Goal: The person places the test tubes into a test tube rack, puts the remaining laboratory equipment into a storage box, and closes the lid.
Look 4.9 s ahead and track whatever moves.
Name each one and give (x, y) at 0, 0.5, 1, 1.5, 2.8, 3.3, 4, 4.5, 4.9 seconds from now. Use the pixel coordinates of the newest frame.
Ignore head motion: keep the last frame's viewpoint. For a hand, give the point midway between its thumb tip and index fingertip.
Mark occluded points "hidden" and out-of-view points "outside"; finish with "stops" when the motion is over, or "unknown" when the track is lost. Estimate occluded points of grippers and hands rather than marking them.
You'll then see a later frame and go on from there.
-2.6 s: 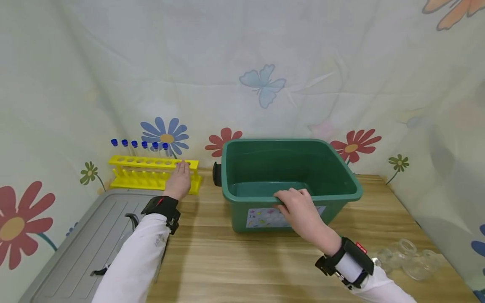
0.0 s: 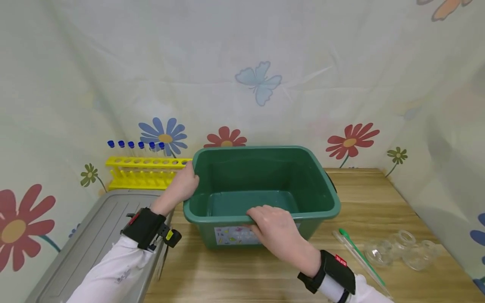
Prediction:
small clear glass bottle: (401, 243) (401, 243) (401, 243) (401, 243) (401, 243) (391, 216) (380, 189) (319, 163) (259, 174)
right hand: (252, 218) (269, 228) (267, 230) (311, 203) unknown

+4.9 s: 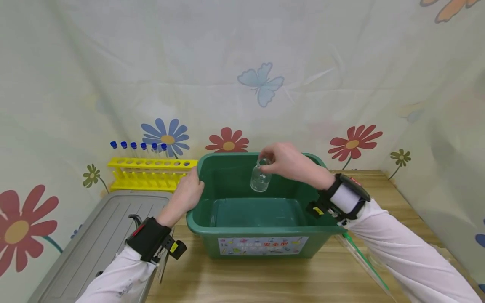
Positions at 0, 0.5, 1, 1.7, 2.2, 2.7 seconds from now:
small clear glass bottle: (261, 175) (233, 186) (227, 193) (230, 197) stops
right hand: (263, 165) (234, 178) (228, 184) (230, 190) (231, 189) (237, 182)

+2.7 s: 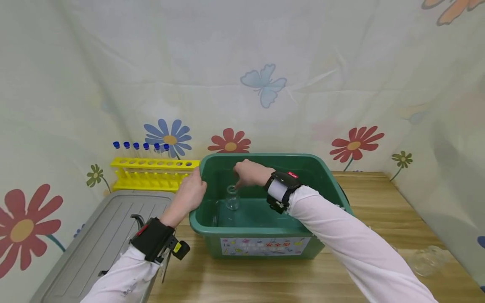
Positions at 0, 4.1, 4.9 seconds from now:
wide clear glass bottle: (429, 261) (382, 188) (301, 171)
right hand: (239, 183) (383, 180) (301, 163)

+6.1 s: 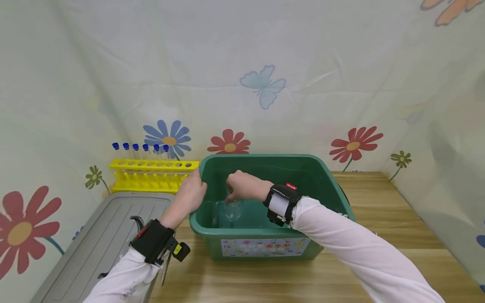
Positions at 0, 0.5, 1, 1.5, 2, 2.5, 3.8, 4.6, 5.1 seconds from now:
right hand: (231, 198) (230, 202) (231, 203) (232, 206) (232, 209) (232, 200) (329, 169) (365, 225) (376, 246)

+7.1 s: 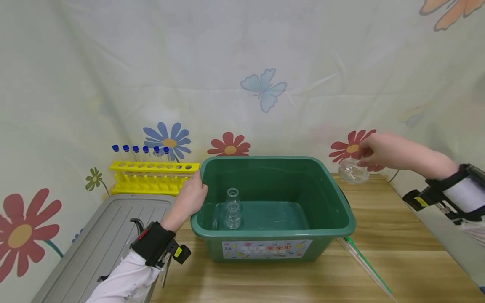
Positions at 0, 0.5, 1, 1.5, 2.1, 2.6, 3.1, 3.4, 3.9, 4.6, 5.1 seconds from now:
round glass alcohol lamp: (354, 170) (295, 183) (257, 202) (238, 219) (234, 223) stops
right hand: (353, 166) (300, 178) (260, 196) (240, 216) (237, 226) (238, 227) (238, 228) (237, 228) (237, 227) (248, 190) (292, 167)

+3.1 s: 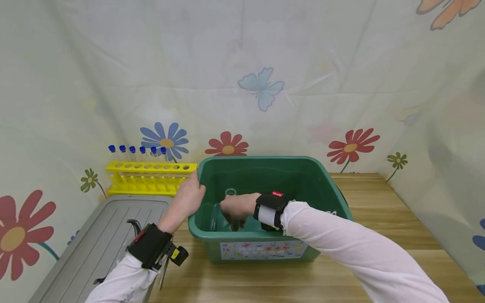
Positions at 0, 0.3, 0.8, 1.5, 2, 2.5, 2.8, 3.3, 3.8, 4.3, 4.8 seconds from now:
right hand: (237, 228) (236, 228) (235, 227) (246, 190) (290, 167) (342, 167) (355, 189) (355, 229) (350, 248) (350, 250) (351, 253)

